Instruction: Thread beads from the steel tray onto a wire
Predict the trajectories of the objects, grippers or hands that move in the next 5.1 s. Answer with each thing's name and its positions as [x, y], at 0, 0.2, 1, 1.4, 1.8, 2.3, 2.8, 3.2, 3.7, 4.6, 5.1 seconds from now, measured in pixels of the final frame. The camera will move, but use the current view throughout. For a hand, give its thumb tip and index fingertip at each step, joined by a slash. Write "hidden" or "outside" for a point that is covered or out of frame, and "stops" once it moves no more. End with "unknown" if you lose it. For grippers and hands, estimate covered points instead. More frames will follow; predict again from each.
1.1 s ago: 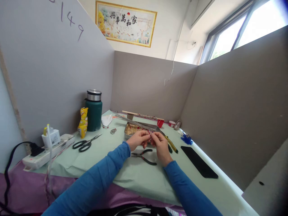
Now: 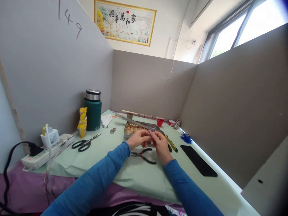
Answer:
left hand: [152, 139]/[152, 138] [151, 139]/[151, 138] [151, 139]/[151, 141] [150, 139]/[150, 142] [150, 139]/[150, 141] [150, 135]/[151, 136] [149, 135]/[152, 135] [149, 135]/[151, 136] [146, 133]/[146, 134] [149, 138]/[150, 140] [148, 138]/[149, 140]
right hand: [152, 133]/[152, 136] [152, 133]/[151, 136] [151, 133]/[151, 137] [151, 133]/[152, 138] [152, 133]/[152, 137] [153, 133]/[153, 135] [153, 133]/[154, 135] [153, 133]/[154, 136] [148, 137]/[148, 140] [154, 133]/[153, 136] [153, 133]/[153, 134]

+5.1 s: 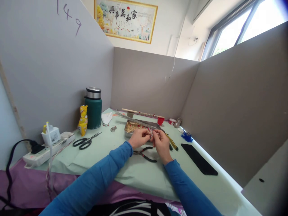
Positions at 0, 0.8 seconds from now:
thin beaded wire: [151, 133] [142, 127]
left hand: [149, 136]/[150, 139] [142, 126]/[142, 128]
right hand: [154, 132]/[153, 132] [145, 158]/[143, 151]

